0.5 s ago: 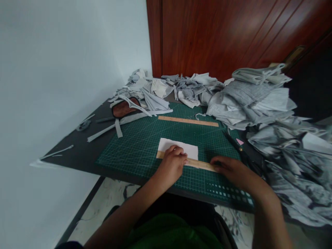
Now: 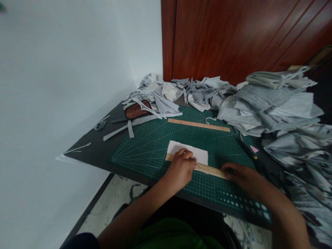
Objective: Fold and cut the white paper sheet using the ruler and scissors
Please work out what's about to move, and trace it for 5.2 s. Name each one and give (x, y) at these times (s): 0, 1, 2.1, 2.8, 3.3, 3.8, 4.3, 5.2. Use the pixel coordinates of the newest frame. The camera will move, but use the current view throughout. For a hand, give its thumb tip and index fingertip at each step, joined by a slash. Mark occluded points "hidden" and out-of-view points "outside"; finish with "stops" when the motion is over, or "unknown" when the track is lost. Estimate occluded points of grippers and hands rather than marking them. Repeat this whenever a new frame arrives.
pink tailor's chalk: hidden hidden hidden hidden hidden (177, 230) (173, 136) (171, 143)
left hand: (196, 166)/(199, 164) (196, 165)/(199, 167) (197, 167)/(196, 169) (194, 163)/(191, 152) (193, 163)/(191, 151) (192, 161)/(185, 147) stops
right hand: (226, 173)/(220, 174) (211, 173)/(201, 168) (205, 173)/(198, 169) (208, 176)/(197, 167) (157, 231)/(158, 205) (160, 243)/(160, 219) (176, 139)/(170, 139) (176, 143)/(172, 146)

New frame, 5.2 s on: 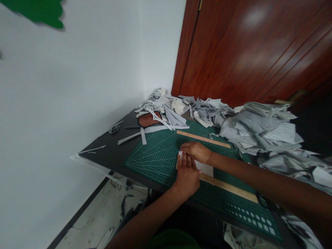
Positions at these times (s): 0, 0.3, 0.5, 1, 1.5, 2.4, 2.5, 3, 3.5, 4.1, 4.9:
pink tailor's chalk: (181, 152) (181, 152) (181, 152) (180, 152) (181, 151) (197, 162) (197, 173) (210, 175) (221, 167) stops
left hand: (201, 171)/(192, 157) (201, 171)/(193, 156) (201, 171)/(193, 157) (201, 171)/(192, 157) (201, 171)/(192, 156) (198, 171)/(196, 157) (199, 171)/(195, 157) (198, 169)/(195, 156) (199, 168)/(201, 159) stops
right hand: (185, 153)/(181, 155) (184, 153)/(181, 155) (184, 153)/(182, 155) (183, 152)/(183, 154) (186, 152)/(183, 152) (197, 163)/(194, 162) (197, 174)/(192, 171) (211, 175)/(207, 177) (221, 168)/(218, 171) stops

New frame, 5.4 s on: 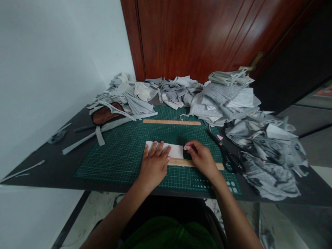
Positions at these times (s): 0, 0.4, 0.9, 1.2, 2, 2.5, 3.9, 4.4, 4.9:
pink tailor's chalk: (187, 148) (185, 148) (185, 142) (183, 144) (182, 144) (183, 144) (183, 144) (184, 143) (188, 136)
right hand: (187, 147)/(185, 147) (187, 146)/(182, 148) (185, 140)/(184, 145) (183, 141)/(182, 146) (182, 142)/(180, 146) (183, 141)/(181, 146) (183, 141)/(181, 145) (184, 140)/(183, 144) (188, 134)/(187, 137)

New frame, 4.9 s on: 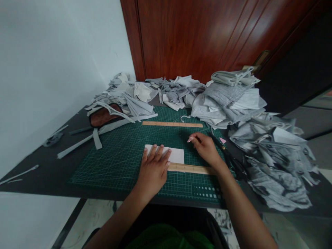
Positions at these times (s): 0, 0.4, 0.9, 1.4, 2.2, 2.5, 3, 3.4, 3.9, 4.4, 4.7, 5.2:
pink tailor's chalk: (190, 140) (194, 139) (190, 159) (187, 161) (187, 161) (184, 159) stops
left hand: (166, 163)/(171, 151) (167, 163)/(170, 151) (167, 163)/(171, 152) (163, 166)/(178, 160) (168, 169)/(179, 170) (167, 169)/(179, 170) (167, 168)/(179, 169) (167, 168)/(181, 169) stops
right hand: (190, 137)/(189, 141) (192, 138)/(192, 138) (191, 158)/(189, 160) (187, 161)/(184, 164) (186, 161)/(183, 156) (185, 160)/(181, 160) stops

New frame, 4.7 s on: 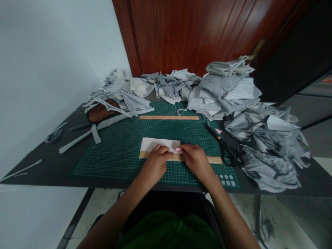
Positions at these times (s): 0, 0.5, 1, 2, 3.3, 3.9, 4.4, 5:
wide wooden ruler: (180, 158) (180, 157) (180, 158) (181, 158) (189, 152) (173, 162) (173, 161) (176, 161)
pink tailor's chalk: (178, 149) (178, 150) (178, 149) (201, 141) hidden hidden hidden hidden
left hand: (163, 157)/(178, 157) (164, 157)/(178, 157) (163, 158)/(178, 157) (162, 159)/(177, 158) (167, 154)/(169, 145) (170, 152)/(171, 155) (172, 151)/(177, 142) (177, 155)/(177, 142)
right hand: (181, 151)/(176, 151) (182, 151)/(175, 151) (181, 150)/(175, 150) (205, 134)/(201, 137) (191, 154)/(195, 161) (178, 162)/(179, 165) (174, 170)/(182, 167) (181, 171)/(186, 171)

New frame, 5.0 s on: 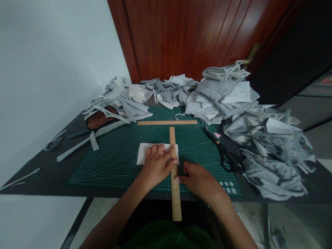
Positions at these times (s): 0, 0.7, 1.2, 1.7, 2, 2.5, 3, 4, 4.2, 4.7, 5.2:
pink tailor's chalk: hidden hidden hidden hidden hidden hidden hidden (188, 150) (176, 157) (182, 137) (181, 142)
right hand: (179, 178)/(184, 178) (179, 178)/(185, 177) (179, 179)/(185, 179) (179, 178)/(184, 178) (179, 179)/(185, 178) (179, 178)/(184, 178) (180, 183)/(185, 180) (184, 147)/(185, 143) (174, 159)/(171, 155) (179, 138)/(180, 134) (178, 144)/(178, 141)

